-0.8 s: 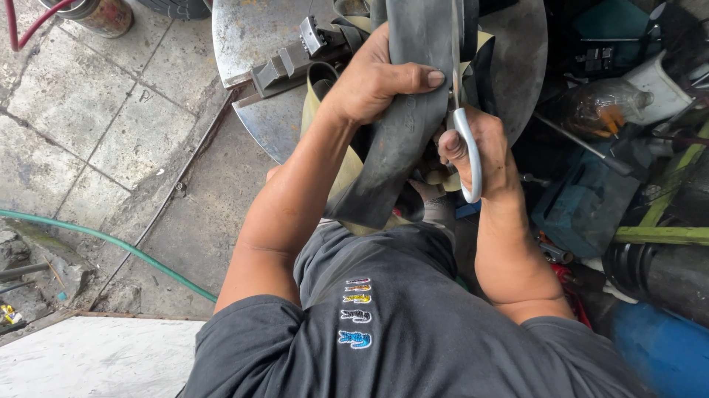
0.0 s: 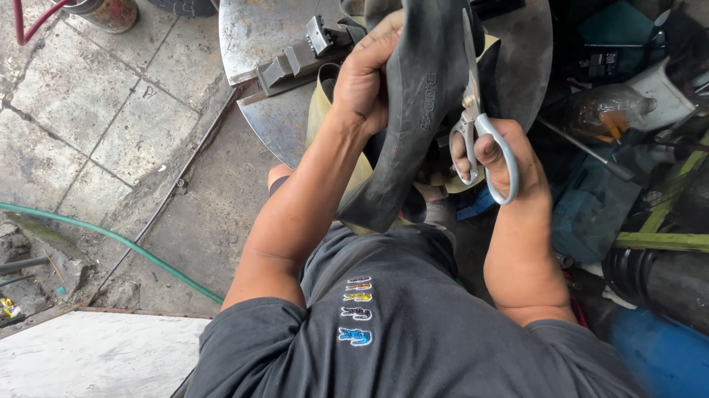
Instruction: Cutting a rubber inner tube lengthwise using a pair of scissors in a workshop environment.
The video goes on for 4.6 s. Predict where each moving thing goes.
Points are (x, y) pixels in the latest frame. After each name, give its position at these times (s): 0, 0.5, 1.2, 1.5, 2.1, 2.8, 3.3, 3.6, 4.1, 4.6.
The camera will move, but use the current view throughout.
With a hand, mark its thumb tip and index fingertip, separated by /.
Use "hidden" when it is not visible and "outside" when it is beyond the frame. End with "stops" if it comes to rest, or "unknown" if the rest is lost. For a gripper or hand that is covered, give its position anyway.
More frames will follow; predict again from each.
dark gray rubber inner tube: (421, 99) (416, 99) (429, 103) (440, 103) (432, 103) (425, 109) (417, 125) (418, 105) (416, 115) (420, 119)
scissors with gray handles: (475, 113) (477, 113) (492, 120) (497, 116) (479, 117) (465, 120) (459, 126) stops
left hand: (407, 33)/(418, 30) (375, 34)/(372, 25) (421, 9)/(460, 41) (451, 60)/(445, 45) (466, 40)/(450, 29) (453, 71)/(440, 40) (438, 102)/(435, 71) (435, 121)/(432, 95) (422, 138)/(423, 113) (420, 160)/(427, 133)
right hand: (484, 144)/(460, 153) (495, 149)/(464, 153) (492, 152)/(475, 158) (493, 150)/(484, 158) (473, 156)/(464, 159) (454, 150)/(456, 165) (459, 158)/(446, 164) (453, 158)/(444, 165) (457, 162)/(448, 169) (447, 140)/(454, 163)

